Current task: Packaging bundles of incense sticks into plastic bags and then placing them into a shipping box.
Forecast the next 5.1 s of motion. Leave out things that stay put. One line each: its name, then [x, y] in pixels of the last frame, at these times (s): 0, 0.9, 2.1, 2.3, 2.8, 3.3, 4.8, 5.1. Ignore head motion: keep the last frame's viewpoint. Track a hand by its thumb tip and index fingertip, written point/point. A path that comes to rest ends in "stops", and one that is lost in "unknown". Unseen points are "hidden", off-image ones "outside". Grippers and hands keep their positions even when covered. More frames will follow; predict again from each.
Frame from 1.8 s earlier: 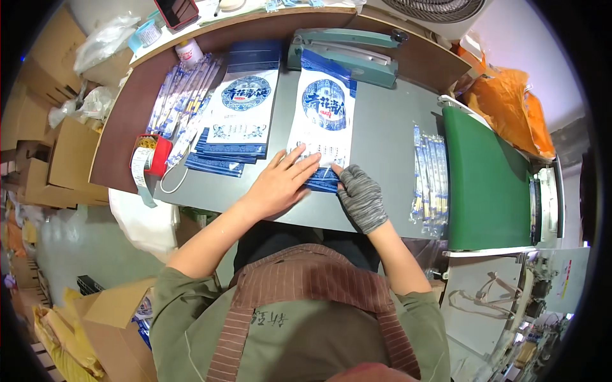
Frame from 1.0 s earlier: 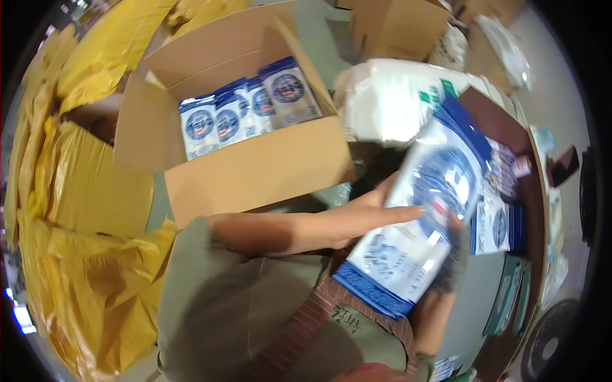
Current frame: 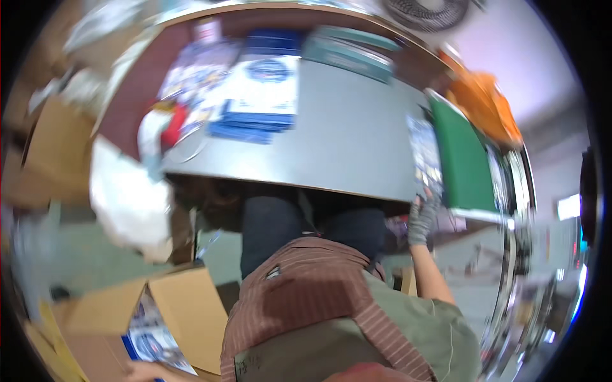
stack of filled blue-and-white bags: [158, 351] hidden [145, 337] stops
bundle of wrapped sticks: [426, 155] [417, 154] [387, 146] [366, 174] [370, 174] [366, 169] [396, 179] hidden
blue-and-white plastic bag: [265, 78] [265, 78] [265, 78] [265, 78] [287, 75] [307, 96] [373, 139] [386, 83]
left hand: [124, 353]/[114, 361] [423, 159]/[417, 124] [389, 180]/[385, 171] [348, 166]/[344, 170] [281, 112]/[278, 105] [333, 143]/[330, 138] [376, 145]/[372, 141] [396, 44]/[397, 40]
right hand: [417, 202]/[426, 193] [428, 167]/[439, 171] [395, 108]/[413, 78] [359, 145]/[350, 145] [367, 143]/[360, 142] [373, 138]/[367, 135] [400, 157]/[398, 137] [445, 70]/[431, 65]

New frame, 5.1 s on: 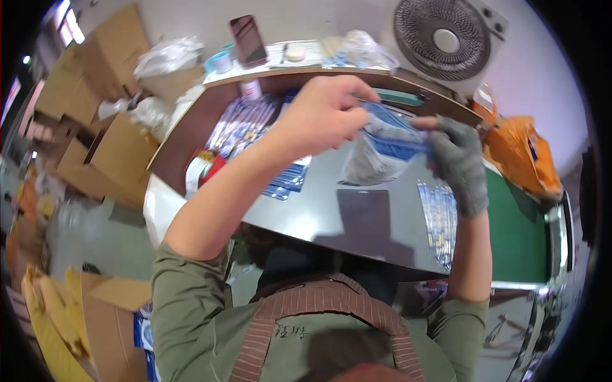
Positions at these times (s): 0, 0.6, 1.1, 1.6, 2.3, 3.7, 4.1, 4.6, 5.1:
blue-and-white plastic bag: [380, 148] [356, 175] stops
bundle of wrapped sticks: [440, 222] [443, 219] [421, 227] [455, 181] [371, 263] [368, 266] [391, 283] [375, 269] [369, 291]
blue-and-white plastic bag: [308, 133] [308, 133] [308, 133] [308, 133] [308, 133] [286, 152] [352, 196] [343, 196] [390, 221]
left hand: [357, 114]/[367, 107] [343, 227]/[351, 219] [425, 195]/[419, 194] [436, 182]/[432, 152] [353, 254]/[360, 242] [297, 185]/[289, 183] [395, 233]/[389, 231] [368, 228]/[370, 226] [367, 275]/[376, 265]
right hand: [428, 127]/[414, 123] [433, 219]/[455, 206] [435, 218]/[440, 217] [444, 172]/[463, 156] [379, 225]/[375, 226] [385, 225]/[381, 230] [419, 249]/[412, 252] [377, 231]/[374, 233] [378, 300]/[393, 284]

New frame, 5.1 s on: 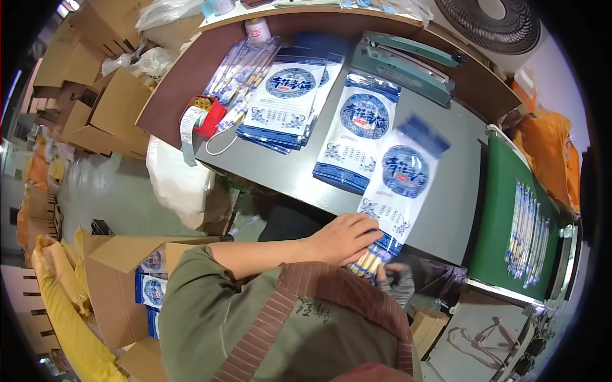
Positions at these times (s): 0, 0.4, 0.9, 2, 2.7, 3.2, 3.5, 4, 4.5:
blue-and-white plastic bag: [359, 129] [359, 129] [359, 129] [359, 129] [188, 316] [167, 302] hidden hidden hidden
bundle of wrapped sticks: [369, 260] [375, 237] hidden hidden hidden hidden hidden hidden hidden
blue-and-white plastic bag: [400, 186] [404, 177] [467, 156] [358, 119] [165, 327] [159, 300] [156, 296] hidden hidden
bundle of wrapped sticks: [527, 234] [527, 234] [527, 234] [527, 234] [527, 234] [527, 234] [527, 234] [466, 200] [428, 146]
left hand: [367, 246]/[379, 236] [365, 222]/[372, 209] [473, 104]/[474, 102] [338, 161]/[342, 152] [158, 334]/[164, 317] [146, 307]/[148, 300] [93, 272]/[96, 258] [461, 195]/[447, 154] [393, 143]/[386, 103]
right hand: [377, 272]/[395, 257] [399, 239]/[411, 222] [538, 165]/[530, 140] [411, 164]/[380, 164] [157, 319]/[147, 295] [271, 218]/[264, 190] [433, 253]/[435, 251] [433, 223]/[458, 208] [448, 195]/[465, 199]

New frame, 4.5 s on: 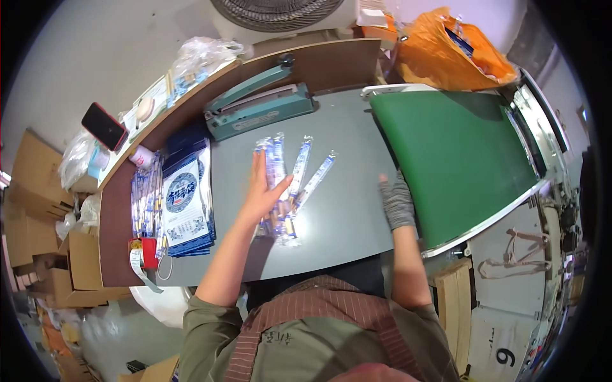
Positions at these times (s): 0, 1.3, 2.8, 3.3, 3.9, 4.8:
bundle of wrapped sticks: [282, 186] [257, 271] [279, 283] [276, 280] [267, 266] hidden
blue-and-white plastic bag: [184, 199] [184, 199] [242, 197] [229, 197] [255, 185] [250, 157]
left hand: [285, 181]/[258, 152] [295, 271]/[297, 258] [275, 247]/[276, 232] [257, 247]/[254, 238] [254, 252]/[250, 239] [161, 144]/[173, 126]
right hand: [371, 181]/[393, 169] [252, 223]/[252, 187] [281, 237]/[277, 236] [266, 249]/[267, 241] [294, 237]/[298, 219] [252, 111]/[236, 101]

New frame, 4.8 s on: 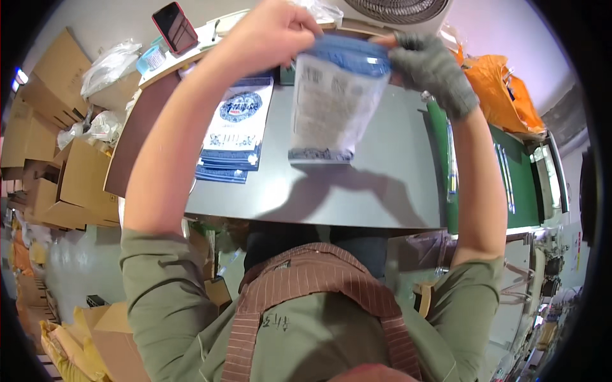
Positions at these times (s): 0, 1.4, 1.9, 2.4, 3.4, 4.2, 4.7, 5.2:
blue-and-white plastic bag: [335, 100] [302, 144] stops
bundle of wrapped sticks: [452, 162] [387, 165] [391, 127] [332, 201] [313, 207] [345, 213] [362, 223] [345, 248]
blue-and-white plastic bag: [238, 115] [238, 115] [238, 115] [238, 115] [225, 116] [254, 118] [332, 146] [348, 179]
left hand: [302, 41]/[312, 36] [398, 141]/[372, 136] [415, 163]/[395, 109] [353, 222]/[355, 211] [233, 150]/[229, 148] [272, 125]/[271, 128] [353, 193]/[357, 185] [340, 251]/[355, 234]
right hand: [384, 59]/[368, 47] [400, 145]/[399, 147] [405, 131]/[424, 101] [357, 181]/[354, 183] [351, 172]/[349, 180] [370, 184]/[364, 190] [364, 186]/[361, 187] [355, 251]/[363, 227]

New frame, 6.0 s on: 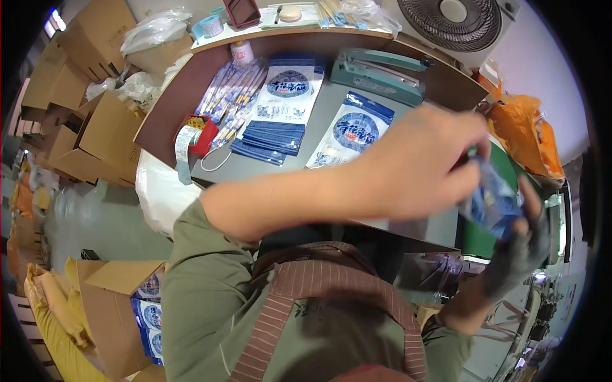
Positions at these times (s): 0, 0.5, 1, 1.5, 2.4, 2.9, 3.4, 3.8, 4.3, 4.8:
blue-and-white plastic bag: [350, 137] [350, 137] [348, 146] [322, 205] [185, 358] [179, 360] [175, 346] hidden hidden hidden
blue-and-white plastic bag: [492, 196] [393, 114] [353, 138] [326, 191] [180, 361] [173, 365] [171, 345] hidden hidden hidden
bundle of wrapped sticks: [536, 217] [536, 217] [536, 217] [536, 217] [536, 217] [536, 217] [536, 217] [536, 217] [451, 178] [411, 152]
few wrapped sticks: hidden hidden hidden hidden hidden hidden hidden [495, 194] [495, 194] [473, 182]
left hand: [448, 165]/[454, 149] [355, 94]/[381, 83] [313, 176]/[325, 163] [307, 277]/[283, 232] [187, 363]/[188, 368] [171, 344]/[154, 349] [174, 344]/[164, 345] [134, 302]/[123, 300] [429, 178]/[421, 145] [408, 167]/[405, 135]
right hand: [515, 206]/[513, 176] [432, 148]/[427, 124] [363, 200]/[365, 185] [344, 176]/[324, 181] [219, 238]/[207, 216] [274, 225]/[255, 201] [287, 252]/[270, 224] [431, 239]/[434, 233] [423, 211]/[443, 196] [465, 209]/[477, 191]

